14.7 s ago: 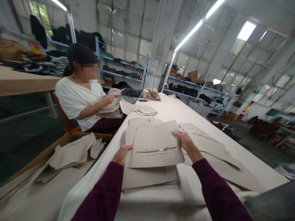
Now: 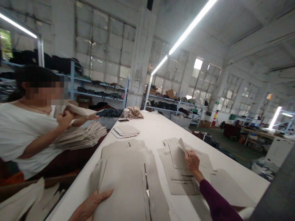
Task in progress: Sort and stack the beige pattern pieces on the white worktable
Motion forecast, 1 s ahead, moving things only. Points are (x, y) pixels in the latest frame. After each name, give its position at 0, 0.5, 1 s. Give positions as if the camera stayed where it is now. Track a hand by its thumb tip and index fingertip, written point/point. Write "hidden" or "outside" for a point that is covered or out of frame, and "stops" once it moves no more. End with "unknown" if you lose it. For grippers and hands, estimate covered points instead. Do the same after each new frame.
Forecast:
large stack of beige fabric pieces: (129, 187) (103, 181) (95, 182)
beige fabric piece with zipper: (180, 153) (133, 196) (131, 200)
left hand: (116, 189)/(113, 187) (110, 187)/(115, 177) (111, 187)/(116, 177)

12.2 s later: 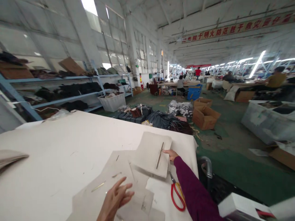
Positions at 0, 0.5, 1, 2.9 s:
small stack of beige zippered pieces: (152, 153) (158, 150) hidden (155, 191)
right hand: (161, 149)/(161, 149) (168, 144)/(168, 146) unknown

